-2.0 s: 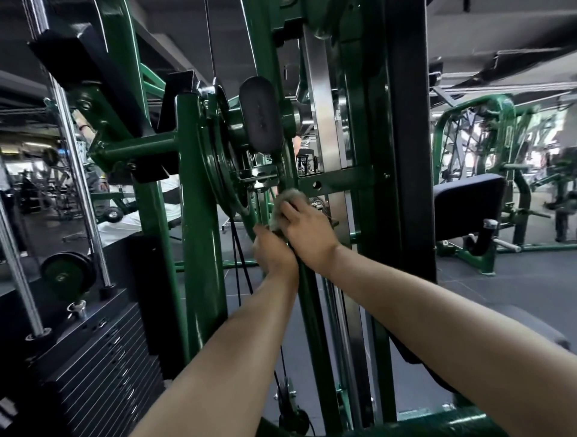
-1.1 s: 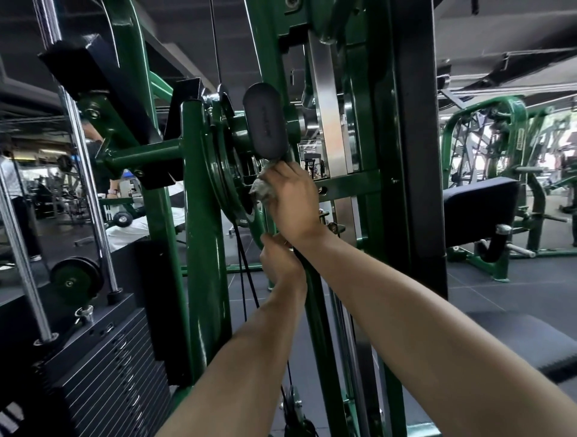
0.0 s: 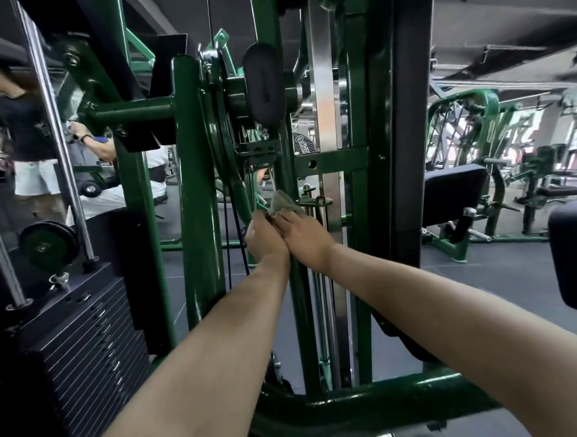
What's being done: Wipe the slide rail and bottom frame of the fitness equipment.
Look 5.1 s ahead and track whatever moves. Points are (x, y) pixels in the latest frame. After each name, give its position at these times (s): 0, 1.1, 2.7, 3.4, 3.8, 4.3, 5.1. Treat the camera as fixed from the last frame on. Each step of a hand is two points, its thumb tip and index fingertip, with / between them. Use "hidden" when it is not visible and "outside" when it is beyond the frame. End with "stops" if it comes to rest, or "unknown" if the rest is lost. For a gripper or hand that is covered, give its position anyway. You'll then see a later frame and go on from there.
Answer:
gray-green cleaning cloth: (283, 204) (318, 230) (330, 270) (361, 215) (360, 275) (306, 236) outside
left hand: (263, 212)/(279, 218) (280, 208)/(294, 214) (298, 244)/(309, 251) (330, 233)/(330, 235) (343, 242)/(319, 234) (276, 233)/(305, 232) (199, 435)/(213, 433)
right hand: (291, 242)/(278, 227) (332, 249)/(316, 228) (329, 274)/(332, 265) (374, 227)/(364, 220) (366, 285)/(364, 278) (307, 251)/(306, 233) (200, 432)/(199, 436)

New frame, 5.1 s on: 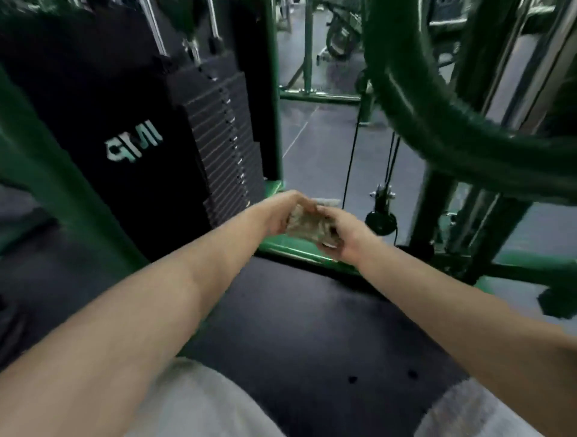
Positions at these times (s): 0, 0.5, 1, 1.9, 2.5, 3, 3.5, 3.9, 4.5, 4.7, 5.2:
gray-green cleaning cloth: (312, 225) (418, 227) (450, 198) (468, 110) (467, 108) (442, 180) (425, 226) (429, 205) (414, 213) (413, 220) (408, 242)
left hand: (314, 212)/(327, 216) (418, 214)/(421, 214) (425, 209)/(422, 208) (416, 162)/(436, 168) (410, 172)/(426, 172) (411, 198)/(427, 205) (405, 218)/(414, 220) (400, 223)/(408, 229) (392, 233)/(401, 241) (396, 230)/(408, 242) (397, 226)/(402, 237)
right hand: (316, 209)/(314, 212) (413, 223)/(416, 219) (439, 204)/(453, 202) (435, 151)/(460, 119) (443, 156)/(462, 117) (417, 205)/(433, 182) (420, 254)/(421, 237) (421, 228)/(424, 214) (416, 234)/(414, 223) (409, 238)/(410, 230) (406, 259)/(405, 251)

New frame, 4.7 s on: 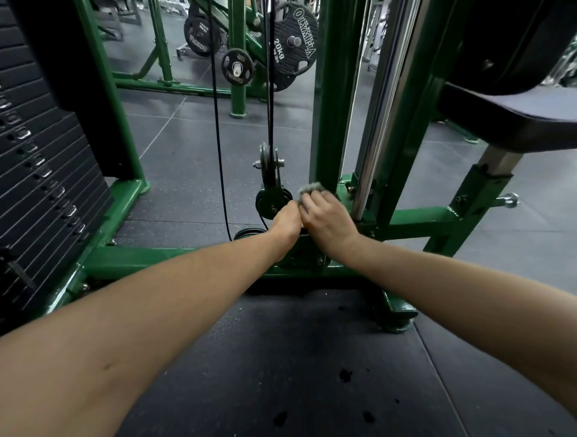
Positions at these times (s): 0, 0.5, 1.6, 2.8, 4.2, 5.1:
gray-green cleaning cloth: (310, 190) (310, 219) (360, 222) (365, 153) (392, 46) outside
left hand: (295, 205)/(310, 217) (295, 197)/(303, 213) (351, 204)/(357, 207) (348, 179)/(355, 174) (354, 129)/(366, 123) (361, 136)/(373, 132)
right hand: (310, 213)/(310, 203) (311, 240)/(309, 231) (363, 214)/(363, 198) (369, 161)/(369, 144) (389, 31)/(395, 30) outside/(406, 0)

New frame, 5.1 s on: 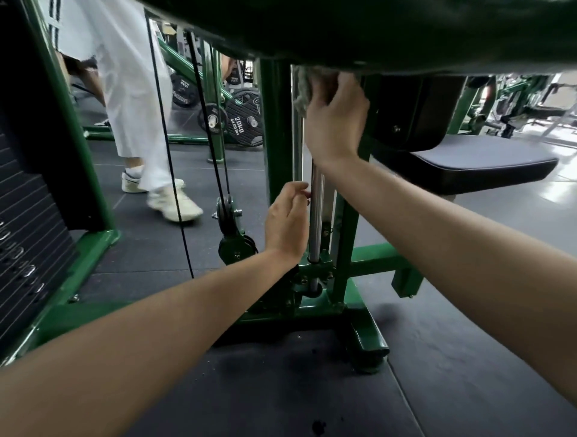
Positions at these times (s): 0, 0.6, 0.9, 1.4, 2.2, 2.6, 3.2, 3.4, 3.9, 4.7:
gray-green cleaning cloth: (309, 87) (344, 127) (321, 139) (332, 148) (334, 87) (334, 133) (334, 127) (346, 133) (375, 147) (342, 185)
left hand: (300, 191)/(313, 186) (315, 190)/(325, 188) (314, 189)/(325, 193) (323, 175)/(319, 198) (323, 160)/(316, 176) (323, 160)/(318, 174) (324, 159)/(315, 151) (328, 180)/(332, 117) (318, 196)/(337, 173) (318, 241)/(333, 216)
right hand: (320, 77)/(316, 89) (345, 139)/(348, 116) (337, 157)/(331, 140) (335, 162)/(334, 139) (348, 93)/(344, 61) (331, 153)/(329, 132) (345, 153)/(339, 131) (358, 57)/(364, 77) (362, 162)/(360, 144) (345, 195)/(348, 177)

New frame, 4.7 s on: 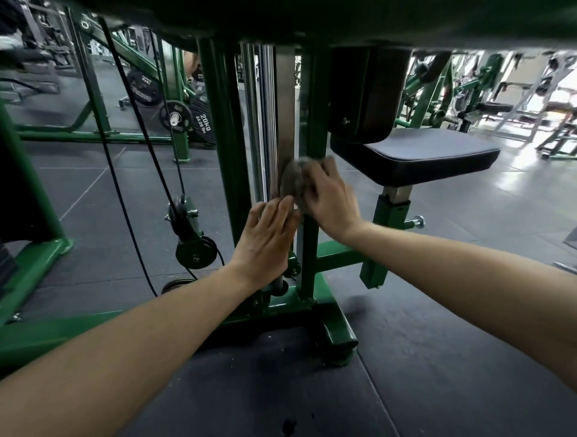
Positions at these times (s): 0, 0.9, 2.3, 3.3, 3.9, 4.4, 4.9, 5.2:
gray-green cleaning cloth: (298, 180) (305, 231) (305, 144) (320, 114) (323, 75) (333, 203) (325, 234) (330, 189)
left hand: (275, 238)/(290, 212) (294, 256)/(293, 254) (304, 193)/(301, 165) (322, 183)/(313, 158) (335, 182)/(317, 146) (313, 220)/(302, 190) (322, 242)/(313, 217) (312, 253)/(307, 224)
right hand: (301, 190)/(304, 171) (316, 249)/(313, 229) (319, 165)/(314, 160) (349, 126)/(341, 110) (358, 94)/(351, 83) (340, 213)/(334, 199) (333, 215)/(330, 225) (336, 179)/(338, 175)

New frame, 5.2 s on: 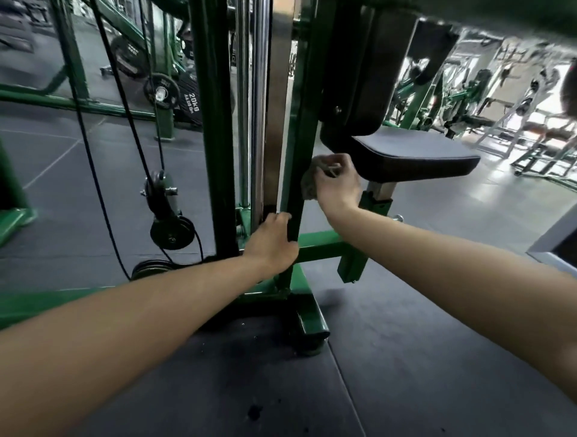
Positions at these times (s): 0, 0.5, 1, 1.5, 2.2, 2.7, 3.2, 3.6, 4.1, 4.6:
gray-green cleaning cloth: (316, 178) (306, 214) (341, 228) (330, 231) (308, 247) (295, 255) (340, 249) (332, 240) (303, 246) (290, 277)
left hand: (292, 241)/(290, 212) (275, 281)/(283, 249) (287, 275)/(292, 249) (300, 275)/(308, 241) (286, 274)/(289, 243) (287, 268)/(291, 238) (294, 271)/(289, 233) (291, 260)/(296, 219) (286, 255)/(293, 221) (272, 295)/(284, 270)
right hand: (322, 169)/(325, 165) (308, 227)/(304, 218) (347, 234)/(340, 233) (338, 243)/(329, 235) (305, 265)/(311, 251) (277, 270)/(284, 254) (338, 260)/(347, 255) (331, 254)/(343, 246) (296, 262)/(304, 249) (285, 290)/(283, 271)

